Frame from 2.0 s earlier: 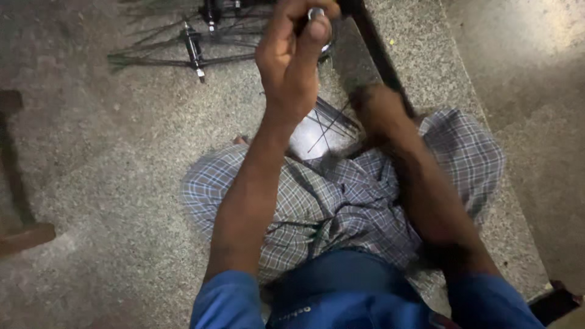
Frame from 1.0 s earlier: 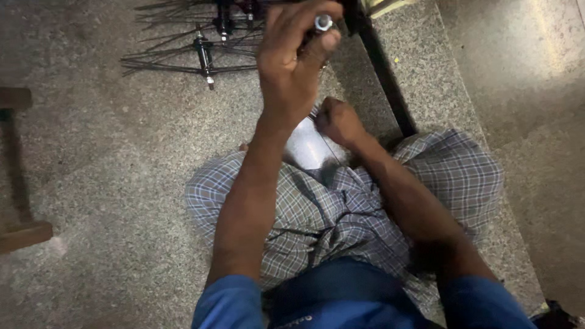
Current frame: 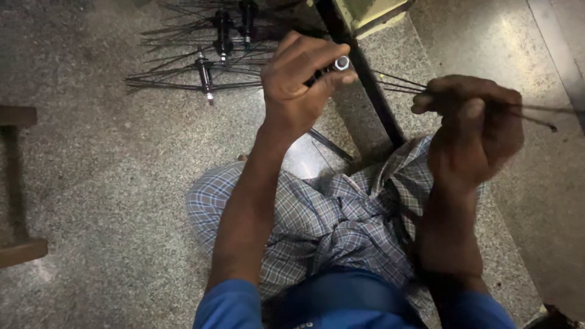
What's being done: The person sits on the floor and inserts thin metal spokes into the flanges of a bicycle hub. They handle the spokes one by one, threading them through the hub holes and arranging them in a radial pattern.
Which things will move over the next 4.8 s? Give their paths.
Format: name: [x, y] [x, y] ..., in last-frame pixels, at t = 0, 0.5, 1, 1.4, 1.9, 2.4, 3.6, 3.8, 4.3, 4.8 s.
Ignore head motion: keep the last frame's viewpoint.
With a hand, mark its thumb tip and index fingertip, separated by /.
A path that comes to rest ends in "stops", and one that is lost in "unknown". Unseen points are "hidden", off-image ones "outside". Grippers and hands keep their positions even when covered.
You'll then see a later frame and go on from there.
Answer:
black bicycle hub with spokes: [324, 74] [332, 79] [328, 81] [329, 80] [335, 83] [331, 83] [337, 87] [330, 81] stops
small bunch of black spokes: [466, 101] [458, 109] [453, 96] [461, 82] [475, 76] [492, 77] [389, 61] [399, 67] [424, 64] [415, 64]
left hand: [358, 76]/[347, 47] [363, 82]/[354, 56] [360, 80]/[352, 57] [362, 85]/[353, 57] [366, 86]/[356, 61] [363, 87]/[355, 61] [356, 80]/[358, 64] [351, 77]/[351, 55] [353, 84]/[352, 62] [351, 80]/[354, 56]
right hand: [480, 101]/[465, 90] [459, 112]/[447, 100] [440, 86]/[423, 87] [452, 76]/[435, 84] [480, 74]/[465, 77] [521, 76]/[496, 67] [362, 54]/[368, 49] [390, 68]/[390, 60] [411, 56]/[408, 43] [399, 56]/[393, 45]

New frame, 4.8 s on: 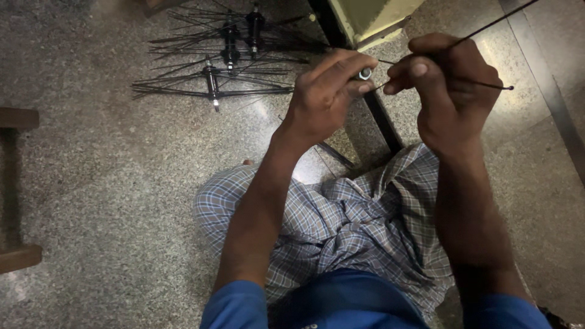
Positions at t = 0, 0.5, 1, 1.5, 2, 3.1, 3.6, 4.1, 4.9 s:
small bunch of black spokes: [437, 66] [411, 61] hidden hidden hidden hidden hidden hidden hidden
single black spoke: hidden hidden hidden [434, 115] [468, 49] hidden hidden hidden hidden
left hand: [371, 83]/[376, 60] [368, 79]/[375, 59] [368, 76]/[360, 52] [370, 87]/[370, 63] [372, 87]/[370, 62] [366, 79]/[363, 55] [365, 81]/[364, 58] [363, 78]/[363, 55] [371, 81]/[373, 61]
right hand: [422, 59]/[417, 49] [392, 66]/[392, 68] [370, 168]/[377, 164] [423, 108]/[411, 106] [430, 61]/[430, 53] [345, 129]/[346, 119] [317, 145]/[318, 141] [370, 119]/[367, 114] [478, 64]/[479, 52]

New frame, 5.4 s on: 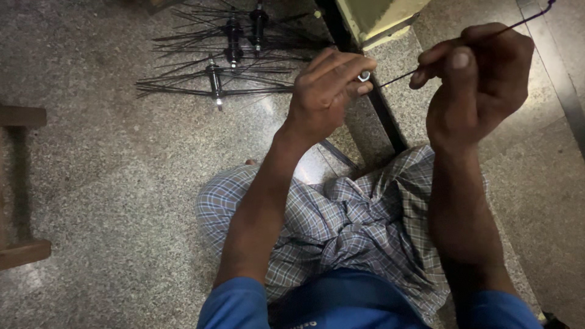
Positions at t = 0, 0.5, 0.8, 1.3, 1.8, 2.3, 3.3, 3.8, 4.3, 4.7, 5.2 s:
black bicycle hub with spokes: [349, 88] [350, 85] [355, 86] [354, 94] [355, 99] [353, 105] [351, 98] [413, 76] [385, 93] [370, 107] [369, 150]
left hand: [373, 85]/[374, 64] [372, 85]/[374, 60] [372, 82]/[372, 58] [369, 82]/[372, 60] [370, 83]/[376, 64] [372, 86]/[378, 69] [359, 81]/[360, 61] [367, 121]/[356, 114] [316, 91]/[328, 86] [332, 47]/[322, 62] [403, 84]/[387, 80]
right hand: [467, 51]/[470, 38] [406, 71]/[400, 68] [368, 101]/[367, 76] [336, 135]/[358, 70] [333, 143]/[343, 78] [339, 138]/[340, 100] [350, 135]/[351, 117] [388, 104]/[397, 91] [397, 109]/[403, 81] [403, 90]/[401, 76] [363, 115]/[358, 108]

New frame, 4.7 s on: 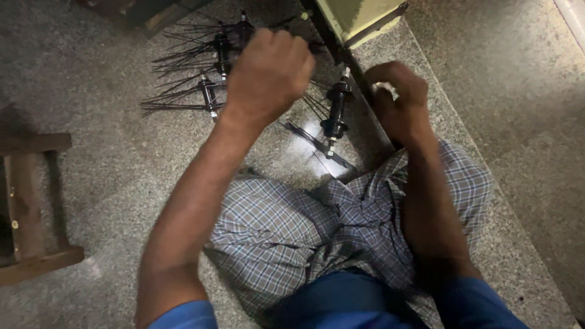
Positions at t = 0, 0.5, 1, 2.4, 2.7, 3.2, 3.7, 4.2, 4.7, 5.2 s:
black bicycle hub with spokes: [337, 110] [339, 152] [334, 131] [269, 85] [269, 97] [267, 96] [274, 106] [277, 111] [290, 121] [294, 127]
small bunch of black spokes: hidden hidden hidden hidden hidden [343, 120] [386, 79] [402, 70] [415, 130] [389, 151]
pile of loose black spokes: [320, 146] [320, 146] hidden [295, 133] [302, 127] [320, 123] [291, 107] stops
left hand: [294, 55]/[285, 70] [365, 85]/[347, 82] [330, 134]/[338, 88] [233, 68]/[250, 77] [212, 67]/[234, 80] [188, 62]/[220, 82] [193, 63]/[225, 86] [195, 64]/[226, 87] [235, 78]/[260, 98] [229, 84]/[254, 107]
right hand: [375, 90]/[368, 77] [332, 118]/[329, 112] [336, 105]/[332, 106] [313, 157]/[315, 148] [316, 138]/[316, 130] [335, 117]/[340, 113] [381, 85]/[377, 85] [389, 77]/[390, 75] [386, 126]/[388, 114] [371, 146]/[370, 133]

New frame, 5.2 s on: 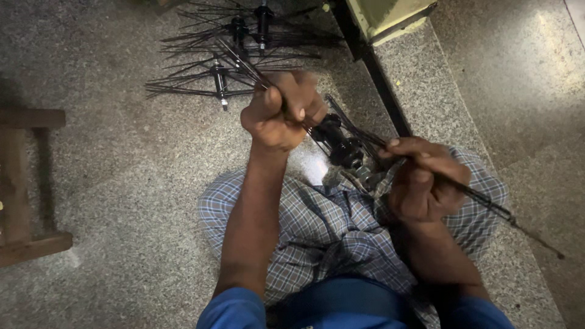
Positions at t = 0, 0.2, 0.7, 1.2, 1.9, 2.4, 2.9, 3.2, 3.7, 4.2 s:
black bicycle hub with spokes: [336, 143] [338, 144] [338, 144] [331, 137] [321, 119] [318, 115] [321, 118] stops
small bunch of black spokes: [443, 178] [438, 178] [434, 173] [417, 142] [429, 175] [496, 159] [415, 158] [415, 158] [410, 161] [411, 164]
left hand: [269, 93]/[292, 117] [266, 95]/[292, 117] [266, 96]/[293, 118] [247, 50]/[280, 83] [238, 42]/[267, 69] [239, 39]/[265, 63] [245, 38]/[268, 61] [247, 44]/[275, 69] stops
right hand: [423, 170]/[421, 156] [418, 170]/[415, 154] [415, 165]/[410, 152] [394, 129]/[389, 124] [404, 163]/[389, 153] [481, 153]/[458, 146] [397, 149]/[383, 140] [395, 149]/[381, 140] [389, 153]/[378, 147] [391, 154]/[381, 150]

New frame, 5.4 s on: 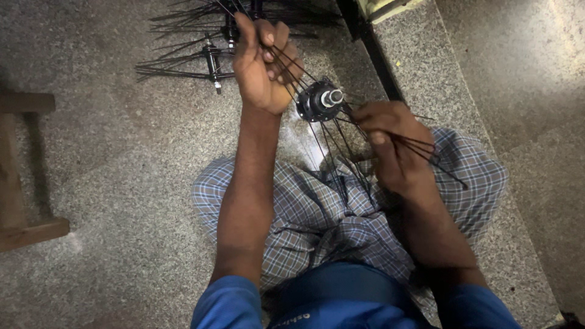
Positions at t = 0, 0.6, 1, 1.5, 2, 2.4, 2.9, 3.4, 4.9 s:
black bicycle hub with spokes: [320, 101] [320, 99] [317, 101] [318, 100] [318, 87] [327, 72] [328, 72] [328, 74] [305, 67]
small bunch of black spokes: [398, 137] [393, 109] [395, 111] [392, 108] [403, 107] [445, 129] [398, 119] hidden hidden
left hand: [235, 19]/[264, 47] [236, 19]/[266, 45] [232, 19]/[262, 44] [233, 21]/[261, 48] [220, 22]/[253, 43] [205, 39]/[247, 51] [205, 44]/[250, 58] [210, 44]/[254, 60] [202, 31]/[225, 51]
right hand: [377, 126]/[367, 127] [362, 108]/[361, 108] [365, 108]/[364, 107] [364, 105]/[362, 107] [376, 110]/[377, 108] [426, 122]/[409, 109] [376, 110]/[378, 102] [354, 96]/[365, 81] [356, 96]/[363, 91]

